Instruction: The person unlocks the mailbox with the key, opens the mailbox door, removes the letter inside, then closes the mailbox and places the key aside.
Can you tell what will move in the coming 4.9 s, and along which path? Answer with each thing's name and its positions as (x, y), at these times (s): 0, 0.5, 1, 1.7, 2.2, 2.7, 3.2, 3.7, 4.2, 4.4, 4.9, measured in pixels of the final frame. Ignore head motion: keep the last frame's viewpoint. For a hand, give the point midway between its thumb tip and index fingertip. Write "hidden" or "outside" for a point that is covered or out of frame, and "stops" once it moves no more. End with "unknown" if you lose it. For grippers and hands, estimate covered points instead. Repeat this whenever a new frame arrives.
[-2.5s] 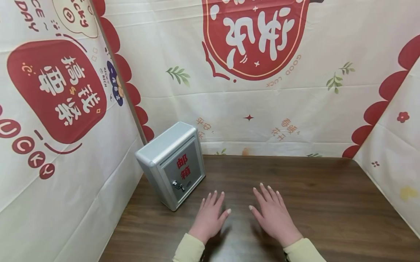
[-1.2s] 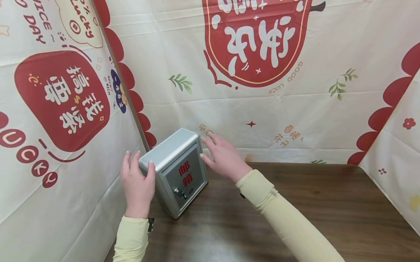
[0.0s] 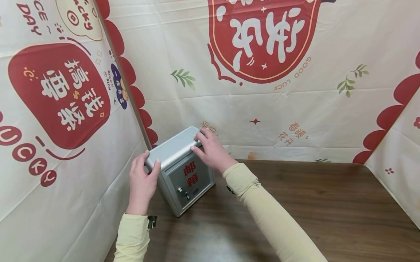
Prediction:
silver metal mailbox: (180, 172) (190, 172) (205, 174) (235, 175) (251, 175) (259, 175) (262, 175) stops
left hand: (161, 156) (169, 154) (185, 153) (214, 150) (230, 147) (236, 145) (242, 146) (246, 145) stops
right hand: (200, 144) (211, 145) (228, 144) (263, 142) (284, 144) (293, 147) (296, 147) (296, 146) (297, 147) (296, 146) (290, 157)

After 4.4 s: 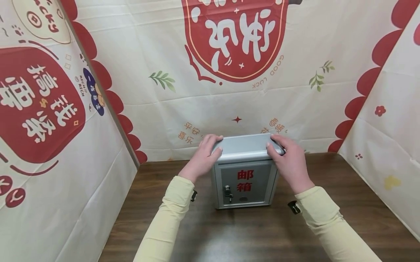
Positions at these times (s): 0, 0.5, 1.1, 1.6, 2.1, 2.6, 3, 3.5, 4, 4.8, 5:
small mailbox keys: (228, 194) (228, 194) (228, 194) (228, 194) (227, 189) (227, 189) (226, 189) (227, 190) (229, 194) (233, 206) (233, 206)
right hand: (275, 141) (270, 151) (240, 185) (235, 196) (233, 196) (233, 194) (233, 196) (233, 196) (236, 201) (237, 194) (234, 183)

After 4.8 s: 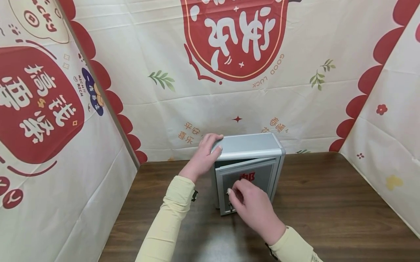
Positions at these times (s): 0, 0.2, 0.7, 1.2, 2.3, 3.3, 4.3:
right hand: (237, 194) (234, 183) (228, 177) (232, 185) (261, 210) (316, 211) (338, 193)

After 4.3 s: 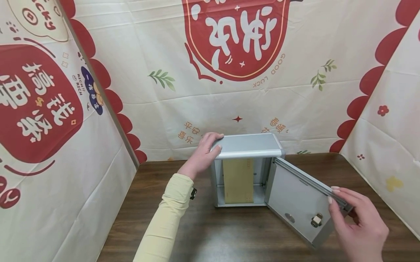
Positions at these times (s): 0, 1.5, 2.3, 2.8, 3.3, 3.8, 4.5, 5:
right hand: (340, 194) (327, 190) (270, 192) (256, 186) (250, 181) (251, 178) (254, 178) (255, 178)

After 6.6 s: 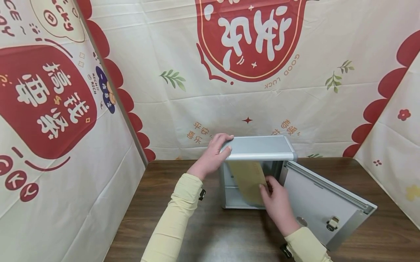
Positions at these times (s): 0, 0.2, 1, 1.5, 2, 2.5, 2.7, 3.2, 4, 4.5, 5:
brown paper envelope: (249, 182) (250, 185) (257, 203) (253, 221) (257, 234) (259, 243) (259, 244) (258, 242) stops
right hand: (267, 184) (270, 187) (276, 205) (270, 224) (264, 245) (260, 256) (259, 258) (264, 253) (264, 249) (266, 232) (280, 211)

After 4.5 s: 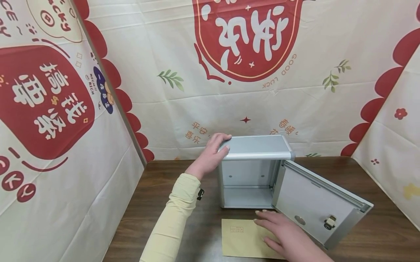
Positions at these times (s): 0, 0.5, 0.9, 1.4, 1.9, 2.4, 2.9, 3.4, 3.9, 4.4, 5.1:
right hand: (264, 231) (277, 210) (297, 198) (312, 191) (313, 195) (292, 212) (263, 209) (249, 199) (239, 185) (240, 179) (241, 179)

